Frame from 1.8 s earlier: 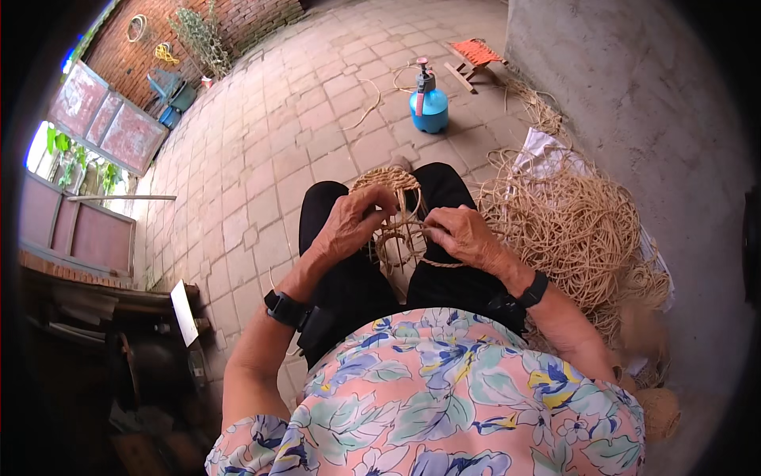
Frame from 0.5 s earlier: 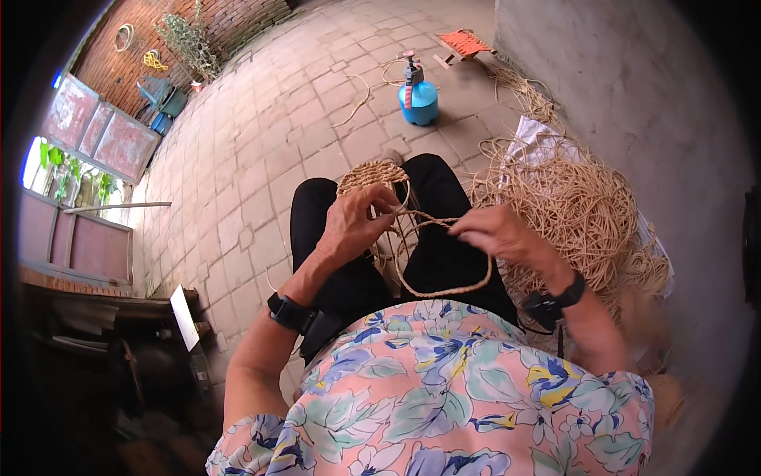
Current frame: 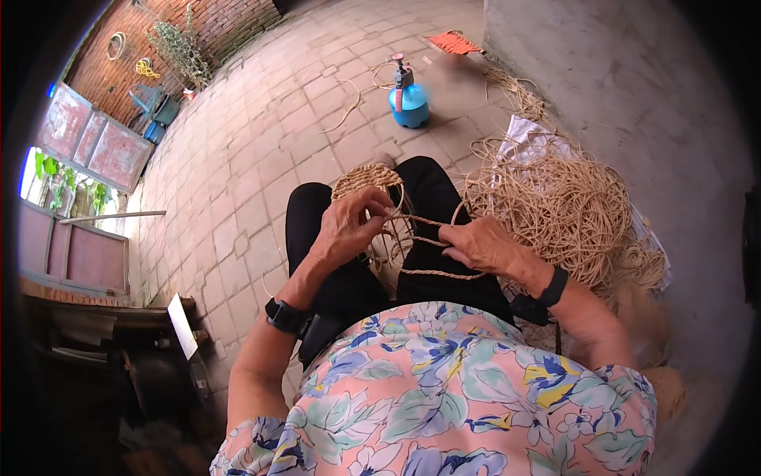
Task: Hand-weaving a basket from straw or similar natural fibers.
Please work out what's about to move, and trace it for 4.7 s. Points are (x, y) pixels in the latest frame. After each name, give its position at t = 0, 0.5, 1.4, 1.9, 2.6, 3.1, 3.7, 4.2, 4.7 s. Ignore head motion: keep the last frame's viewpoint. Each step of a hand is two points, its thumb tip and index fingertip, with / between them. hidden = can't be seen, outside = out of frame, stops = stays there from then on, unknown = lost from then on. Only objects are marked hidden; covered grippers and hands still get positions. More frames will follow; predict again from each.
long twisted straw cord: (452, 234) (466, 209) (421, 209) (448, 180) (426, 176) (424, 184) (430, 201) (436, 199) (395, 210)
left hand: (380, 220)/(384, 206) (371, 222)/(379, 209) (393, 216)/(393, 206) (356, 195)/(351, 197) (373, 191)/(370, 187) (384, 201)/(388, 185) (376, 235)/(379, 203) (370, 236)/(370, 231) (360, 205)/(358, 194)
right hand: (446, 253)/(452, 240) (645, 233)/(648, 237) (427, 211)/(432, 214) (518, 170)/(522, 166) (394, 228)/(386, 213) (398, 236)/(394, 232) (413, 244)/(402, 229) (403, 241)/(405, 233) (393, 218)/(390, 205)

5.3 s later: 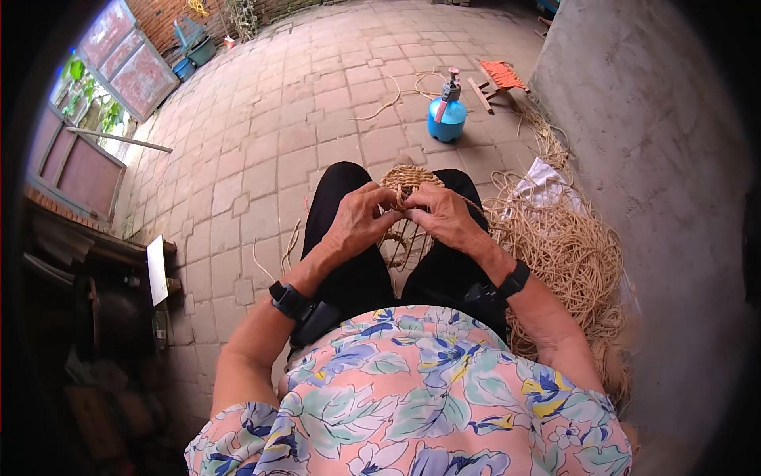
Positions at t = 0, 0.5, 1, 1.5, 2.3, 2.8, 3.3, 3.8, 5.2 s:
long twisted straw cord: (468, 202) (477, 208) (468, 203) (464, 201) (463, 202) (463, 203) (464, 204) (309, 207) (327, 196)
left hand: (394, 211)/(395, 203) (396, 214)/(394, 210) (390, 229)/(390, 225) (393, 207)/(387, 205) (385, 223)/(379, 225) (389, 226)/(379, 227) (389, 215)/(386, 216) (207, 201)/(210, 196) (302, 196)/(294, 202)

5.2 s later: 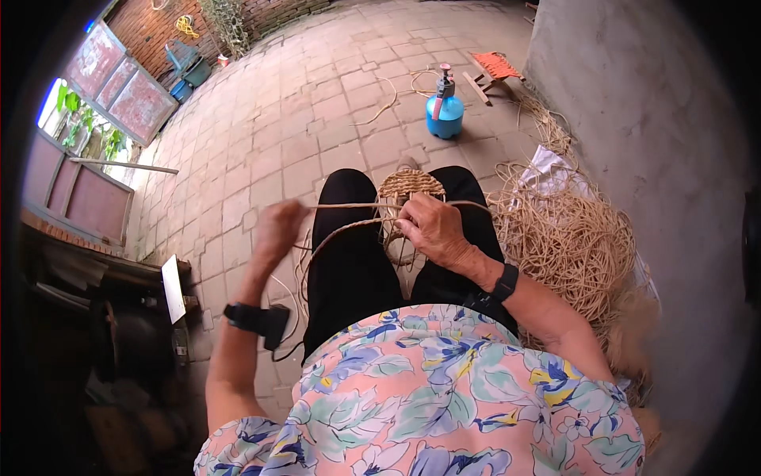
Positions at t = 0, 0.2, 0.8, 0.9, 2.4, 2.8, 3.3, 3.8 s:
long twisted straw cord: (326, 207) (319, 217) (292, 207) (293, 208) (426, 218) (395, 220) stops
left hand: (302, 210)/(295, 216) (203, 246)/(196, 251) (210, 228)/(211, 232) (208, 233)/(205, 233) (388, 227)/(382, 225) (390, 223)/(379, 219) (391, 225)/(378, 214) (382, 223)/(376, 220)
right hand: (398, 224)/(406, 220) (391, 225)/(400, 222) (391, 225)/(399, 221) (392, 225)/(399, 221) (438, 190)/(434, 191) (409, 215)/(404, 211) (404, 227)/(405, 221) (403, 226)/(404, 220)

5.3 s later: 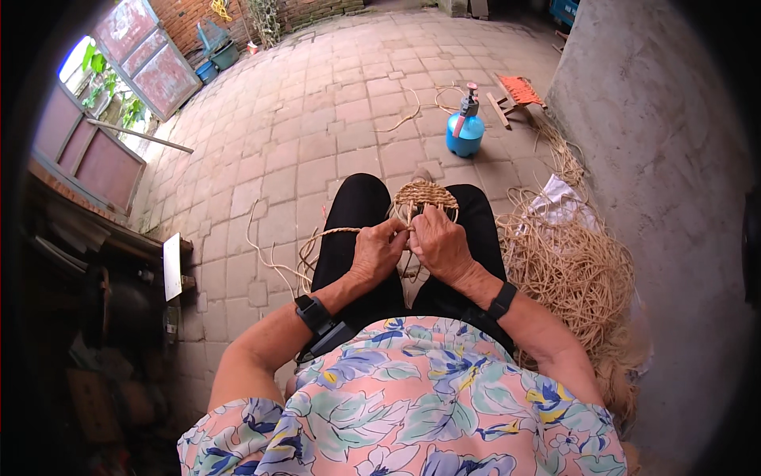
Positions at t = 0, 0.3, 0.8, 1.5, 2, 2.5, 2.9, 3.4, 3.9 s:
long twisted straw cord: (341, 230) (348, 231) (340, 229) (339, 245) (340, 243) (330, 237) (332, 235) (338, 246) (340, 252)
left hand: (403, 232)/(402, 232) (406, 247)/(411, 241) (401, 240)/(397, 234) (403, 233)/(396, 237) (398, 236)/(396, 238) (392, 239)/(385, 238) (389, 247)/(390, 243) (406, 247)/(402, 235) (402, 249)/(401, 233)

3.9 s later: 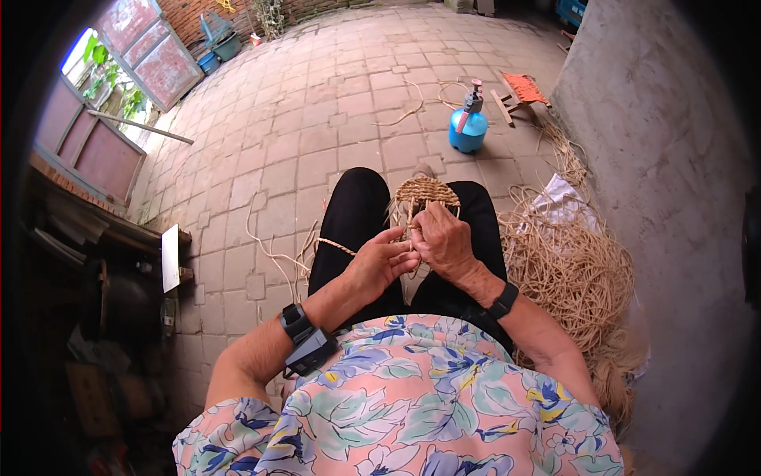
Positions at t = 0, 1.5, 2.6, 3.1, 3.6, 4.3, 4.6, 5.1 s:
long twisted straw cord: (339, 246) (341, 251) (361, 190) (477, 215) (437, 215) (472, 247) (439, 219) (480, 237)
right hand: (416, 230)/(421, 224) (423, 230)/(424, 225) (425, 225)/(427, 219) (568, 154)/(582, 147) (447, 216)/(440, 206) (598, 205)/(599, 198) (447, 226)/(446, 214) (619, 219)/(623, 218)

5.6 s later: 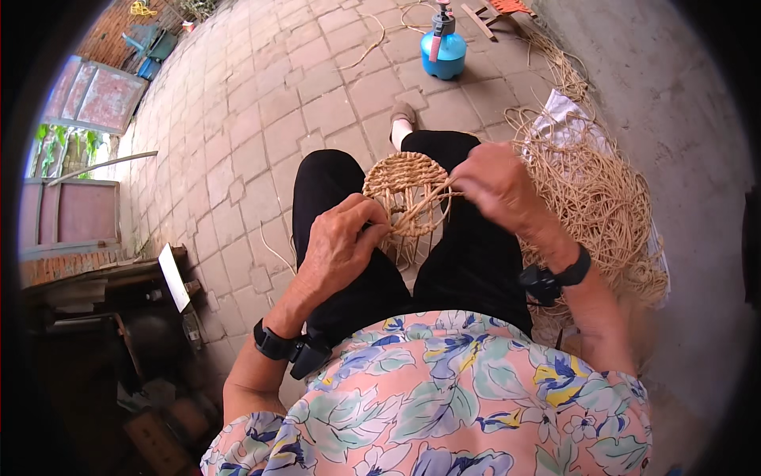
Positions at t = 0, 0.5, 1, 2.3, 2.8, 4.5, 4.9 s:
long twisted straw cord: (440, 192) (421, 207) (399, 220) (401, 223) (475, 197) (450, 207) (470, 210)
left hand: (379, 228)/(376, 224) (380, 225)/(377, 222) (384, 221)/(380, 218) (392, 222)/(389, 216) (390, 234)/(389, 220) (392, 230)/(391, 222) (384, 241)/(384, 234)
right hand: (473, 173)/(472, 170) (439, 238)/(437, 216) (412, 231)/(414, 223) (414, 235)/(417, 230) (414, 227)/(416, 222) (461, 213)/(461, 205) (487, 199)/(461, 205)

